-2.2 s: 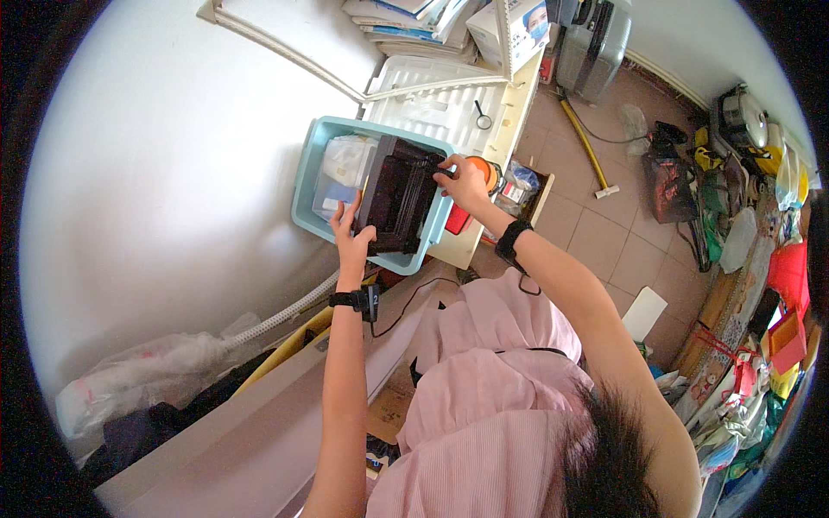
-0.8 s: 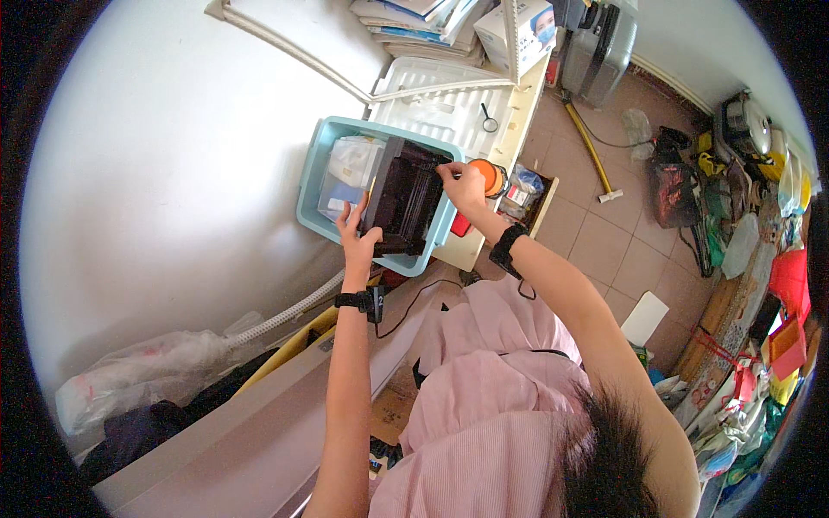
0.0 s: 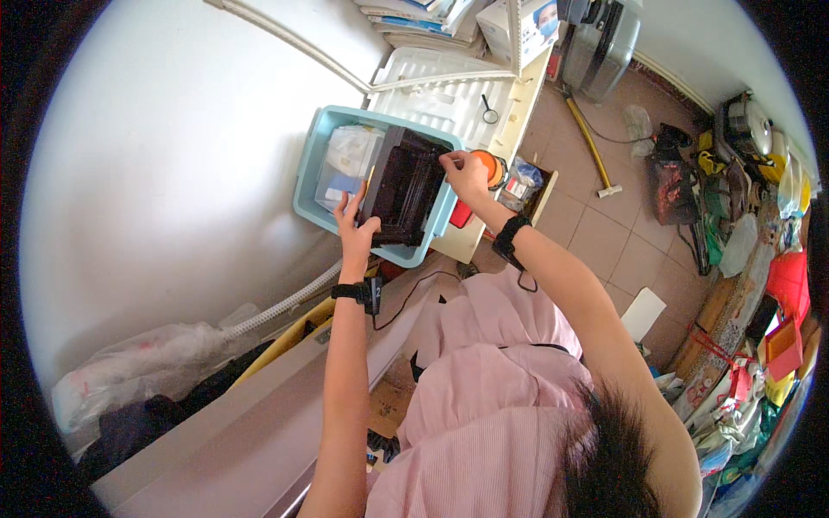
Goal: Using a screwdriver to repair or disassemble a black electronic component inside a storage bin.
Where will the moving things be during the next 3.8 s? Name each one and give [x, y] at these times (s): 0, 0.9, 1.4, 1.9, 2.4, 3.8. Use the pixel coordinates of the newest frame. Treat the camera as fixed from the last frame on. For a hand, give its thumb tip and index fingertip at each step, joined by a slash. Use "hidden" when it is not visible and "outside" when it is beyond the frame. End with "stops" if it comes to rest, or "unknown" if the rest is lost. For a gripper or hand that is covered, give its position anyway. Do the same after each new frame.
black-handled screwdriver: [444, 161] [444, 160] [441, 166] [436, 169] [418, 165] [441, 168]
right hand: [440, 164]/[443, 161] [441, 160]/[445, 157] [440, 174]/[441, 162] [435, 174]/[440, 167] [430, 171]/[426, 162] [439, 170]/[447, 167]

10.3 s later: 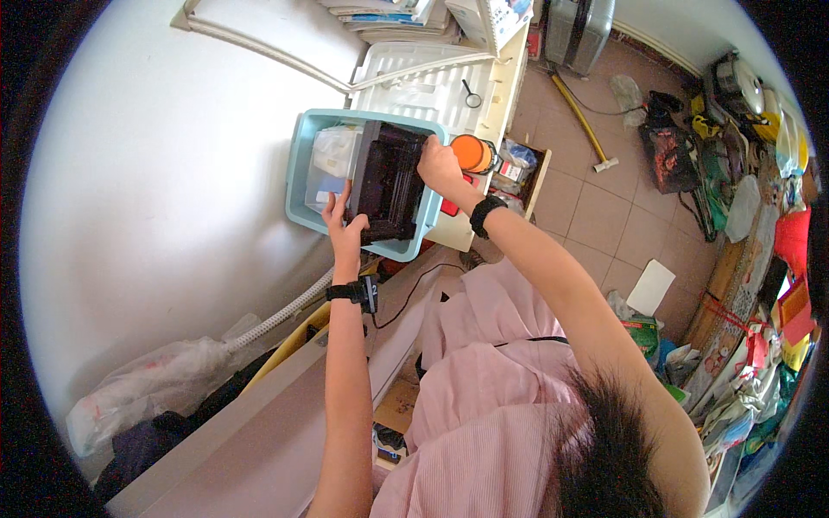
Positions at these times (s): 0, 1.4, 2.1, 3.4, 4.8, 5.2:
black-handled screwdriver: [421, 152] [421, 152] [413, 154] [408, 166] [417, 176] [413, 166]
right hand: [424, 150]/[430, 148] [418, 151]/[426, 147] [417, 162]/[423, 144] [416, 163]/[405, 149] [416, 172]/[424, 164] [407, 162]/[414, 162]

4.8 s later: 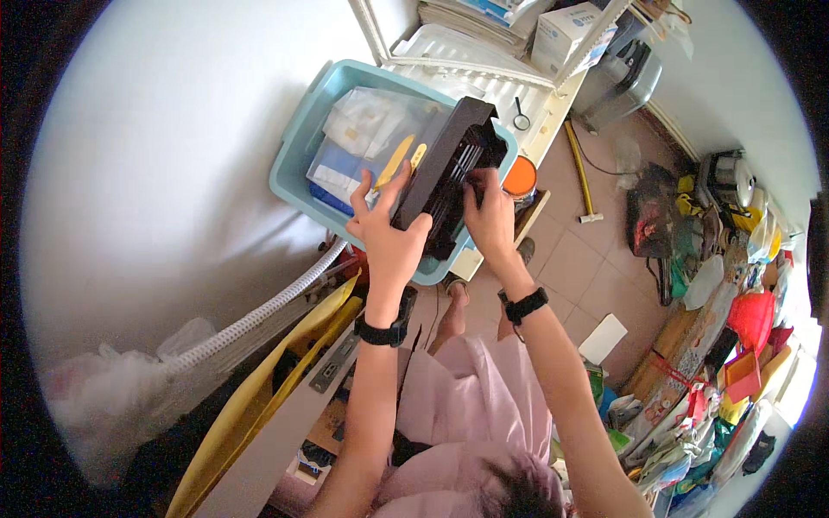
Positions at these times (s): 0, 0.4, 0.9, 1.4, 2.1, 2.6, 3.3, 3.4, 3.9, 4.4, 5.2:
black plastic device housing: [449, 179] [447, 175] [448, 173] [447, 175] [444, 180] [413, 191] [417, 189] stops
black-handled screwdriver: [469, 185] [470, 172] [470, 182] [474, 184] [485, 161] [479, 162] stops
left hand: [419, 222]/[405, 164] [415, 225]/[402, 168] [412, 228]/[401, 169] [407, 229]/[399, 170] [406, 237]/[389, 172] [396, 247]/[355, 195] [403, 253]/[362, 191] [406, 251]/[363, 189] [410, 244]/[364, 185] stops
right hand: [470, 181]/[482, 174] [465, 165]/[471, 168] [463, 173]/[470, 175] [469, 176]/[478, 177] [491, 175]/[494, 160] [485, 177]/[489, 160] [485, 174]/[492, 170] [487, 171]/[495, 166] [485, 173]/[496, 175] [488, 179]/[494, 167] [479, 176]/[490, 173]

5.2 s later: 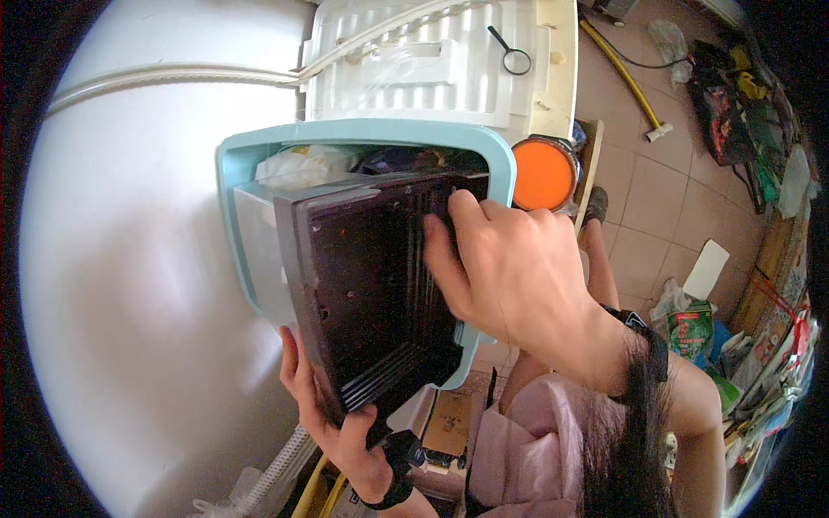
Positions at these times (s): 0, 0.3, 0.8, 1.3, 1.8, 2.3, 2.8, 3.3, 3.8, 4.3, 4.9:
black-handled screwdriver: [440, 218] [439, 226] [436, 227] [437, 210] [438, 205] [439, 217] [451, 212] [462, 205] [475, 231] [490, 217] [483, 213]
right hand: [455, 241]/[473, 230] [455, 237]/[466, 213] [450, 232]/[455, 206] [456, 231]/[450, 200] [454, 238]/[448, 206] [444, 237]/[434, 200] [455, 244]/[442, 201] [463, 248]/[446, 200] [472, 261]/[452, 208] [485, 262]/[461, 204] [486, 266]/[457, 207]

